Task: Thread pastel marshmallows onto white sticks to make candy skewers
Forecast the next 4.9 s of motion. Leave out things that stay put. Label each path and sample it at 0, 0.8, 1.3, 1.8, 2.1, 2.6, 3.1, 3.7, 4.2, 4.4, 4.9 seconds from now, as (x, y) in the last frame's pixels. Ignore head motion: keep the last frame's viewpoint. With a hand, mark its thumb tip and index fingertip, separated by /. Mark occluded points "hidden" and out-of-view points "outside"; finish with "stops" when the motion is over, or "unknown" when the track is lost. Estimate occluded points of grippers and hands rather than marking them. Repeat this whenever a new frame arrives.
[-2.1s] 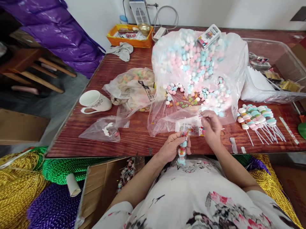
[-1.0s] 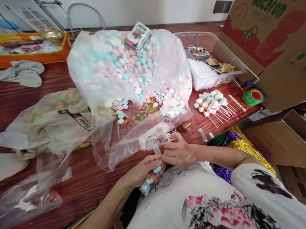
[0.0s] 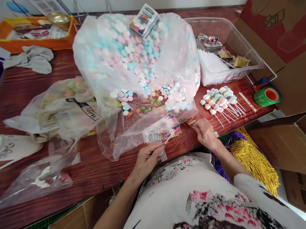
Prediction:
wrapped marshmallow skewer: (160, 149) (165, 149) (168, 146) (162, 170) (159, 172) (160, 134) (157, 159) (143, 174) hidden hidden hidden
gold twist tie: (193, 123) (166, 143) (166, 141) (174, 159) hidden hidden hidden hidden hidden hidden hidden
left hand: (163, 149)/(166, 147) (168, 150)/(168, 156) (168, 147)/(168, 155) (171, 166)/(172, 168) (170, 173)/(168, 173) (155, 151)/(154, 152) unknown
right hand: (195, 127)/(194, 130) (176, 147)/(163, 143) (172, 147)/(173, 146) (178, 162)/(179, 163) (176, 169)/(174, 168) (168, 143)/(169, 147) (153, 144)/(153, 148) (138, 174)/(146, 170) (160, 158)/(164, 160) (170, 149)/(172, 154) (212, 125)/(209, 123)

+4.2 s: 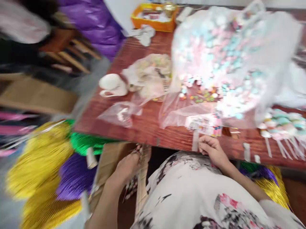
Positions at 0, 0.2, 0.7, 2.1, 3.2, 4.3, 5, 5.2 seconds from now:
marshmallow skewer: hidden hidden hidden (296, 133) (272, 141) (248, 136) (241, 140) (246, 133)
printed clear candy wrapper: hidden hidden (206, 121) (207, 126) (209, 128) stops
left hand: (147, 155)/(149, 156) (195, 140)/(195, 142) (204, 128)/(209, 126) (203, 123)/(201, 126) (205, 124)/(205, 126) (209, 131)/(210, 131) stops
right hand: (199, 144)/(200, 147) (212, 142)/(211, 147) (266, 146)/(261, 143) outside (298, 148)/(289, 147) outside/(292, 150) (294, 141)/(284, 143) (299, 141)/(287, 143)

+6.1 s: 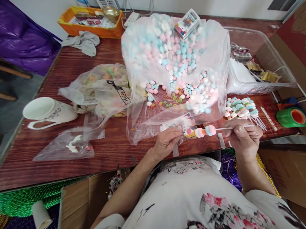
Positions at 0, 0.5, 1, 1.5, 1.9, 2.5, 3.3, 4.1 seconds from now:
marshmallow skewer: (202, 132) (199, 138) (193, 134) (189, 137) (187, 139) (179, 141) (181, 142) (174, 158)
printed clear candy wrapper: (184, 133) (190, 144) (185, 140) (186, 140) (186, 141) (178, 143) (181, 144) (173, 159)
left hand: (182, 139)/(186, 136) (198, 158)/(200, 143) (196, 145)/(191, 141) (200, 151)/(192, 144) (194, 147)/(193, 140) (178, 127)/(182, 132) (185, 136)/(185, 142) (186, 152)/(181, 158)
right hand: (235, 128)/(228, 128) (226, 127)/(219, 127) (207, 118)/(209, 129) (192, 128)/(197, 136) (187, 132)/(190, 139) (187, 127)/(185, 129) (184, 129)/(184, 133) (188, 144)/(187, 148)

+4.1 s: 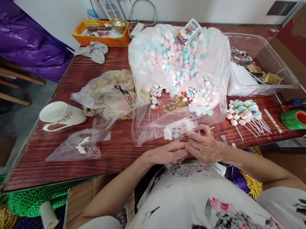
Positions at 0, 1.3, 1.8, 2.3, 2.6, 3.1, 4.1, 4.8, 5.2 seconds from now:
marshmallow skewer: (178, 159) (180, 139) (178, 139) (182, 140) (179, 137) (180, 142) (177, 149) (181, 147) (183, 147)
printed clear candy wrapper: (177, 160) (180, 139) (177, 142) (181, 141) (178, 139) (179, 144) (176, 151) (180, 149) (182, 149)
left hand: (190, 153)/(185, 160) (183, 139)/(182, 139) (184, 132)/(181, 131) (189, 135)/(190, 134) (188, 128)/(188, 127) (186, 134)/(186, 134) (181, 141)/(182, 139) (186, 142)/(185, 142) (189, 141)/(189, 144)
right hand: (191, 146)/(190, 150) (215, 133)/(213, 133) (210, 126)/(208, 128) (207, 116)/(200, 115) (205, 120)/(201, 122) (214, 126)/(213, 128) (212, 133)/(209, 133) (208, 144)/(205, 144) (205, 144)/(201, 145)

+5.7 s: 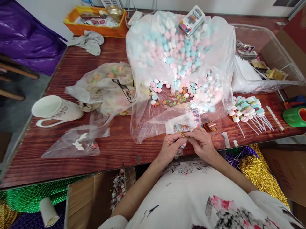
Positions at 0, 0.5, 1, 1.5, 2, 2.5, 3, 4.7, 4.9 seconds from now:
marshmallow skewer: (181, 145) (184, 141) (185, 150) (178, 166) (178, 141) (184, 129) (184, 129) hidden hidden
printed clear candy wrapper: (180, 148) (183, 143) (184, 152) (176, 165) (177, 140) (181, 128) (183, 131) hidden hidden
gold twist tie: (183, 134) (188, 134) (190, 139) hidden hidden hidden hidden hidden hidden
left hand: (187, 139)/(187, 143) (190, 138)/(189, 141) (196, 149)/(193, 155) (194, 176)/(190, 172) (177, 143)/(174, 142) (175, 130)/(181, 153) (159, 122)/(174, 138) (120, 188)/(125, 182) (177, 150)/(180, 150)
right hand: (190, 137)/(184, 135) (191, 139)/(192, 140) (197, 147)/(197, 151) (195, 166)/(195, 167) (182, 143)/(183, 145) (192, 128)/(192, 133) (189, 120)/(186, 123) (175, 150)/(177, 153) (196, 141)/(193, 144)

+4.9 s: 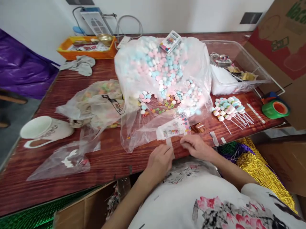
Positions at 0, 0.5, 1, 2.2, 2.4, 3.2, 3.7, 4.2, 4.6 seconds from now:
marshmallow skewer: (219, 116) (219, 116) (218, 115) (222, 106) (221, 112) (223, 122) (196, 126) (195, 128) (191, 131)
printed clear candy wrapper: (173, 130) (173, 130) (175, 129) (179, 125) (182, 125) (180, 127) (173, 127) (175, 129) (174, 130)
left hand: (168, 155)/(171, 154) (180, 133)/(181, 132) (177, 130)/(178, 132) (175, 133)/(177, 133) (176, 130)/(175, 134) (174, 132)/(173, 134) (177, 135)/(178, 137) (177, 140)/(178, 141) (177, 139)/(179, 137)
right hand: (185, 144)/(182, 146) (188, 113)/(181, 110) (226, 123)/(223, 122) (226, 99)/(224, 104) (227, 105)/(226, 112) (254, 119)/(249, 121) (222, 122)/(218, 125) (218, 124)/(215, 125) (212, 124)/(213, 122)

